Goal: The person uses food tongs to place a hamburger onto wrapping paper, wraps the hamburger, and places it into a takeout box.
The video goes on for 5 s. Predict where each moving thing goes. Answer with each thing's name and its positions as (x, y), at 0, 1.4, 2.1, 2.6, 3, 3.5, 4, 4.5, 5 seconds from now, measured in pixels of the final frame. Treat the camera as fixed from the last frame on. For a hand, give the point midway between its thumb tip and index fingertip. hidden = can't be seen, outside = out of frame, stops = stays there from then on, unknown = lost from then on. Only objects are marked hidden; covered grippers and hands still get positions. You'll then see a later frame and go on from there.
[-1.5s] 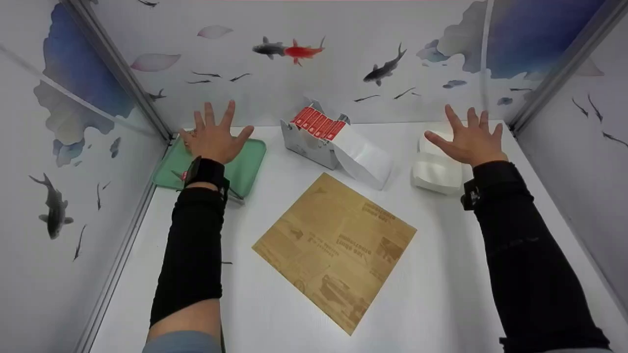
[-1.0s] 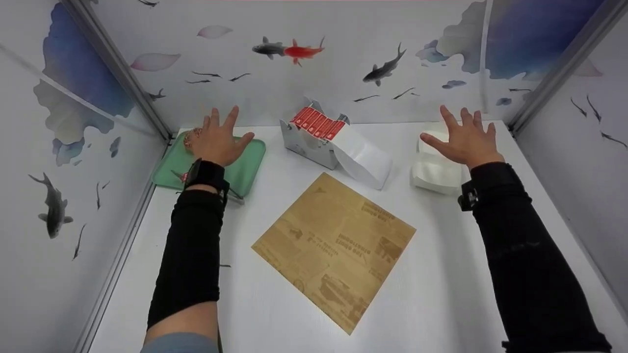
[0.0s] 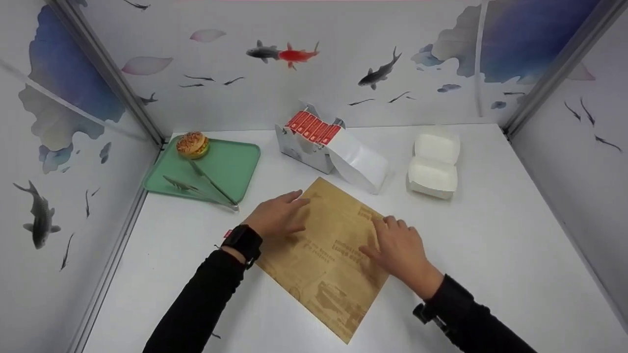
green plastic tray: (203, 170) (203, 170) (203, 170) (203, 170) (203, 170) (204, 167) (213, 173) (225, 186) (226, 186)
left hand: (312, 213) (308, 238) (309, 256) (309, 257) (273, 202) (245, 198) (253, 209) (261, 227) (261, 222)
right hand: (372, 233) (371, 257) (376, 242) (376, 243) (373, 255) (378, 267) stops

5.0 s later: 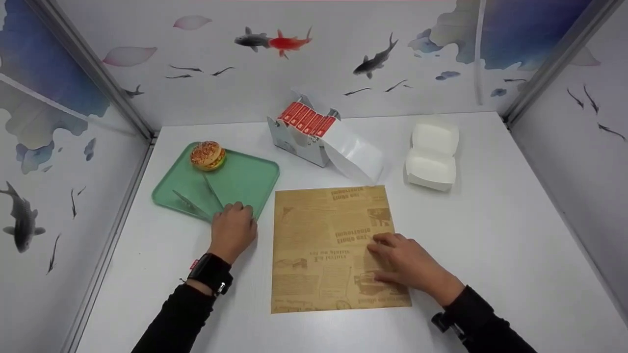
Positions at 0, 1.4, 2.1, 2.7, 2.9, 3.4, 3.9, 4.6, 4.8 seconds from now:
metal food tongs: (212, 204) (202, 213) (261, 198) (323, 204) (328, 204) (331, 204) (302, 192) (245, 175) (238, 173)
left hand: (255, 219) (211, 219) (274, 195) (326, 201) (331, 201) (333, 209) (264, 219) (254, 227) (254, 227)
right hand: (376, 262) (372, 262) (332, 234) (328, 215) (332, 216) (332, 214) (309, 205) (254, 184) (245, 183)

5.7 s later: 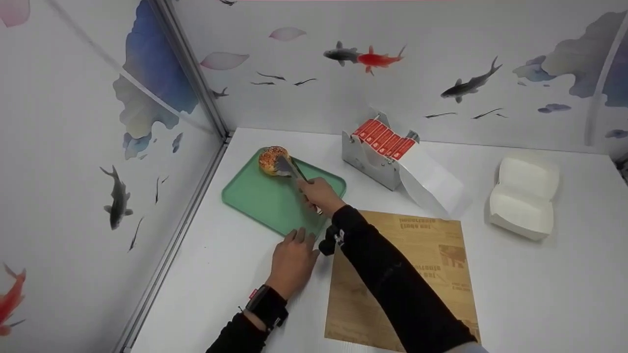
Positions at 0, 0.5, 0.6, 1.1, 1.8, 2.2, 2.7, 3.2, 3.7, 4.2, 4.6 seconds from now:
metal food tongs: (299, 180) (300, 178) (303, 177) (328, 180) (366, 199) (393, 221) (429, 252) (460, 277) (469, 300) stops
sesame bun hamburger: (275, 161) (268, 155) (269, 155) (288, 155) (318, 172) (339, 190) (373, 217) (401, 242) (409, 265) stops
right hand: (304, 189) (304, 186) (308, 186) (333, 190) (374, 212) (399, 232) (437, 263) (467, 292) (478, 314) stops

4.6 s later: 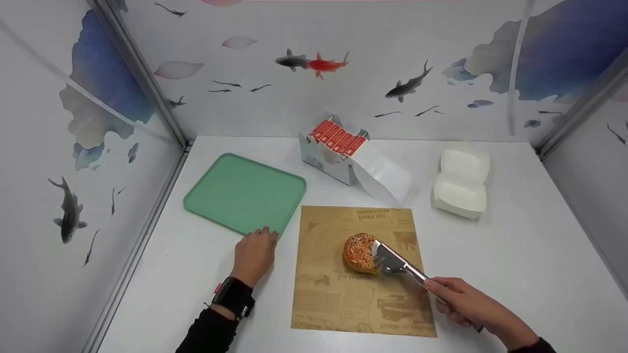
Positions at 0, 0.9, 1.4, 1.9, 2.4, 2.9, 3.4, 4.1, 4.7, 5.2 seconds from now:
metal food tongs: (419, 279) (424, 254) (411, 227) (377, 219) (354, 213) (280, 191) (239, 200) (232, 207) stops
left hand: (280, 240) (283, 239) (355, 241) (386, 240) (361, 236) (286, 212) (240, 217) (235, 222) (293, 209) (307, 214)
right hand: (427, 288) (426, 265) (406, 238) (381, 231) (363, 245) (384, 283) (400, 301) unknown

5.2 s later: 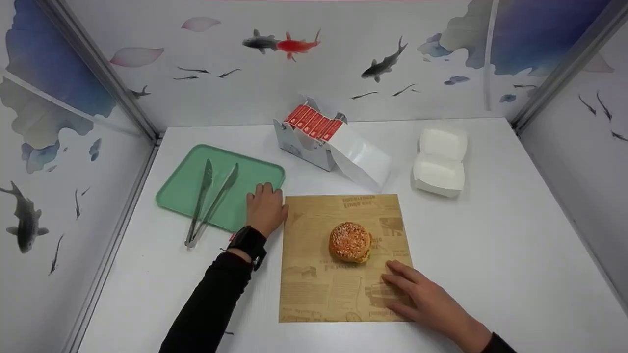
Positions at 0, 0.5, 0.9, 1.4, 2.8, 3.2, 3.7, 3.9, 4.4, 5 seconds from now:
left hand: (287, 204) (293, 208) (294, 204) (295, 206) (349, 237) (353, 240) (356, 241) stops
right hand: (389, 290) (389, 291) (389, 291) (389, 290) (389, 291) (390, 291) (390, 291) (390, 291) (403, 307) (409, 305)

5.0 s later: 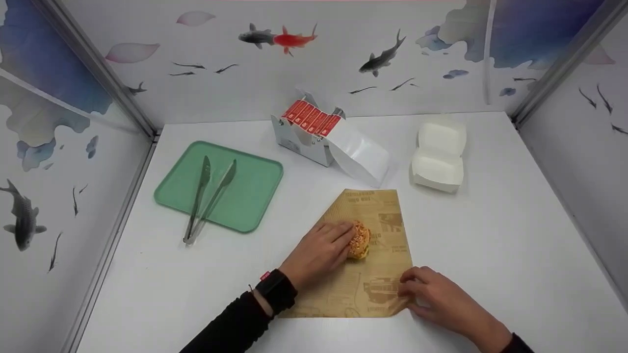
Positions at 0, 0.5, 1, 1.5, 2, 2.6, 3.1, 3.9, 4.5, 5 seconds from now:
right hand: (407, 300) (402, 292) (388, 260) (368, 240) (364, 237) (360, 234) (357, 245) (359, 245) (372, 239) (404, 205)

